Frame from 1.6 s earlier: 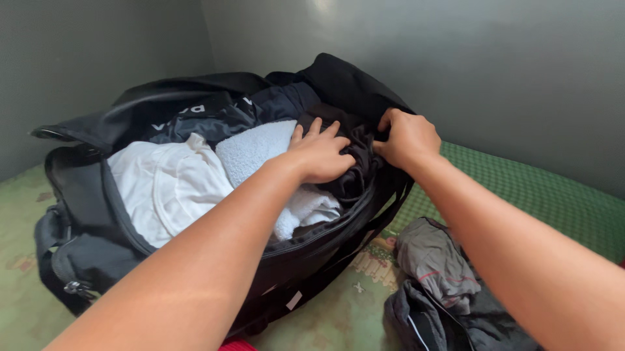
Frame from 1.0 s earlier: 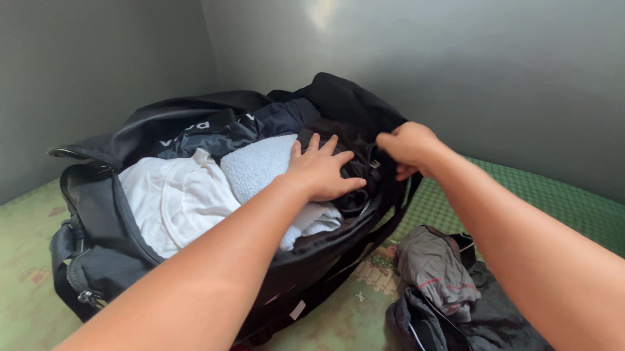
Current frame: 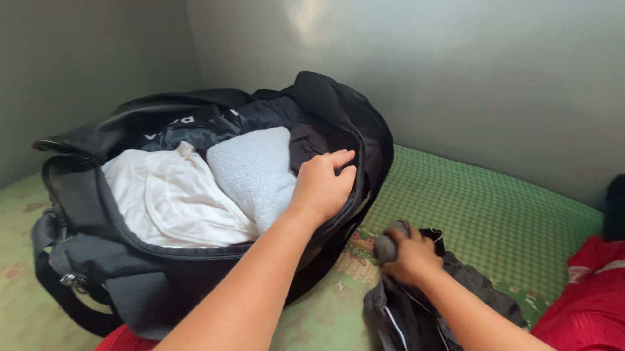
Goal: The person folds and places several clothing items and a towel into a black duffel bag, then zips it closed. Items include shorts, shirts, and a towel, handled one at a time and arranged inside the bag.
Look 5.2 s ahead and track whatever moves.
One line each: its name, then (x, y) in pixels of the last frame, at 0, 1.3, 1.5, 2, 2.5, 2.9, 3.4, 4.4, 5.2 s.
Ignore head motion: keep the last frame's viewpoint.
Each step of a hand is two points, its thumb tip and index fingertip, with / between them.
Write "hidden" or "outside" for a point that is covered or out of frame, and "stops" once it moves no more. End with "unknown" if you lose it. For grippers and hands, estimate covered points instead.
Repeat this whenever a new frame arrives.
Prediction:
light gray underwear with red trim: (393, 244) (295, 145) (290, 143) (326, 139) (312, 142) (313, 144) (316, 140) (319, 134) (319, 134)
dark gray boxer briefs: (430, 307) (430, 307) (430, 307) (430, 307) (430, 307) (430, 307) (430, 307) (381, 253) (449, 185)
left hand: (352, 166)/(351, 152) (303, 206)/(286, 167) (291, 172)/(286, 164) (316, 112)/(301, 87) (344, 172)/(348, 147) (352, 182)/(346, 139) (352, 182)/(354, 166) (370, 158)/(374, 180) (389, 167)/(380, 172)
right hand: (388, 267)/(389, 233) (283, 160)/(289, 122) (286, 142)/(296, 127) (352, 141)/(367, 131) (366, 127)/(369, 134) (362, 131)/(361, 135) (406, 197)/(401, 195) (403, 194)/(368, 153) (429, 107)/(426, 105)

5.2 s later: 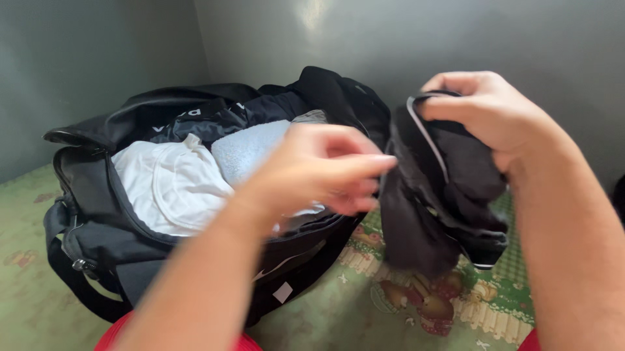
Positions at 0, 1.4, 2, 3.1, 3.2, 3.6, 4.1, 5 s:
dark gray boxer briefs: (444, 185) (299, 171) (292, 228) (337, 141) (279, 199) (320, 165) (324, 172) (245, 144)
left hand: (383, 163)/(376, 169) (59, 4)/(87, 37) (154, 59)/(155, 71) (237, 126)/(308, 120) (230, 147)/(293, 122) (282, 139)/(322, 140) (297, 99)/(328, 110) (244, 126)/(245, 128)
right hand: (426, 107)/(423, 106) (523, 88)/(509, 93) (413, 195)/(411, 201) (328, 100)/(306, 56) (255, 169)/(221, 129) (331, 110)/(305, 79) (369, 113)/(328, 129) (302, 129)/(312, 99)

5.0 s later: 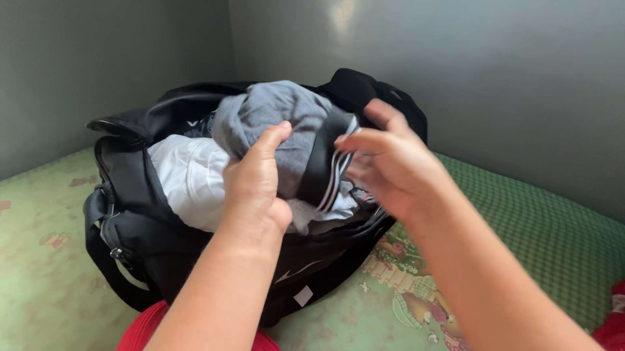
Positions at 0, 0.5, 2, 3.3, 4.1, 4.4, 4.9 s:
black duffel bag: (249, 200) (249, 200) (249, 200) (261, 195) (266, 185) (244, 180) (260, 187)
dark gray boxer briefs: (288, 141) (369, 152) (319, 228) (333, 213) stops
left hand: (285, 123)/(282, 125) (356, 164)/(348, 175) (305, 200)/(308, 199) (227, 113)/(202, 127) (285, 190)/(316, 185) (234, 143)/(244, 134) (139, 156)/(137, 138)
right hand: (341, 129)/(351, 99) (381, 149)/(369, 136) (334, 225)/(320, 214) (287, 133)/(290, 123) (298, 128)/(316, 112) (371, 104)/(368, 121) (383, 130)/(387, 140)

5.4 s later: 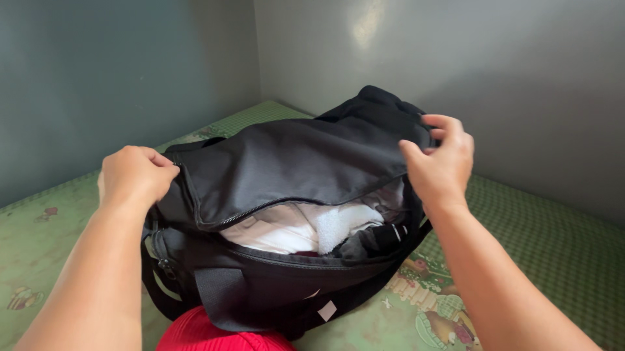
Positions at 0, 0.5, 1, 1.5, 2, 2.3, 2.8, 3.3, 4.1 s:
black duffel bag: (293, 205) (296, 214) (297, 214) (294, 215) (296, 218) (298, 215) (290, 213) (298, 214) (290, 219)
left hand: (173, 172)/(170, 172) (195, 226)/(186, 227) (247, 257)/(234, 266) (245, 261)/(247, 237) (242, 258)/(235, 252) (275, 239)/(262, 233) (337, 201)/(337, 191) (345, 223)/(345, 222) (334, 211)/(335, 216)
right hand: (405, 145)/(432, 119) (262, 203)/(261, 177) (236, 277)/(247, 245) (260, 254)/(259, 250) (309, 248)/(306, 244) (349, 224)/(346, 218) (385, 265)/(382, 240) (352, 226)/(362, 210) (286, 276)/(317, 272)

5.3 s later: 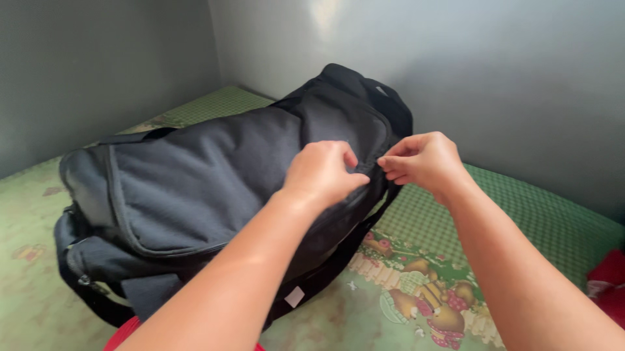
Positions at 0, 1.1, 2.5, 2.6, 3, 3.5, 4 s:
black duffel bag: (234, 200) (235, 194) (245, 189) (250, 190) (259, 194) (254, 194) (250, 198)
left hand: (363, 182)/(348, 168) (397, 132)/(368, 135) (373, 144)/(364, 147) (349, 139)/(341, 142) (276, 155)/(243, 125) (275, 160)/(241, 131) (269, 161)/(236, 133)
right hand: (380, 160)/(385, 161) (390, 116)/(386, 109) (317, 99)/(318, 76) (310, 101)/(315, 78) (288, 155)/(302, 118) (288, 162)/(303, 126) (336, 77)/(331, 59)

